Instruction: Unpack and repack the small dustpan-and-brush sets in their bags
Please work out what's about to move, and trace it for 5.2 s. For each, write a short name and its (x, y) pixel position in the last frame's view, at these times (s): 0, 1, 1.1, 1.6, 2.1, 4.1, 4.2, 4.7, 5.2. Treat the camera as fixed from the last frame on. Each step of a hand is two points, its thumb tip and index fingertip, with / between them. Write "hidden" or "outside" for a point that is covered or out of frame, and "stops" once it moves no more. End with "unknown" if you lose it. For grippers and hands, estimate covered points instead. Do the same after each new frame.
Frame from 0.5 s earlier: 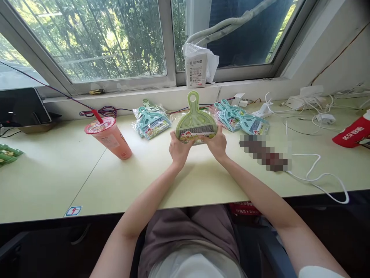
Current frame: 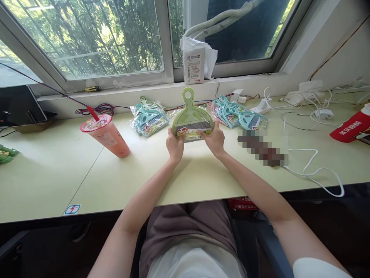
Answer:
green dustpan-and-brush set: (192, 122) (171, 121) (160, 114) (145, 118) (148, 126) (148, 126) (148, 126) (148, 126) hidden
pink dustpan-and-brush set: hidden hidden (199, 127) (199, 127) (200, 127) (191, 126) (191, 125) (167, 135) (155, 130)
left hand: (184, 133)/(176, 128) (169, 130)/(170, 130) (159, 129)/(160, 128) (143, 130)/(138, 130) (172, 128)/(165, 120) (182, 132)/(177, 130) (182, 133)/(181, 133) (159, 147)/(156, 147) (148, 140)/(131, 135)
right hand: (198, 129)/(210, 121) (197, 130)/(199, 121) (200, 128)/(202, 119) (208, 135)/(208, 130) (211, 131)/(215, 122) (199, 133)/(201, 128) (200, 133)/(201, 128) (179, 141)/(180, 139) (166, 135)/(168, 130)

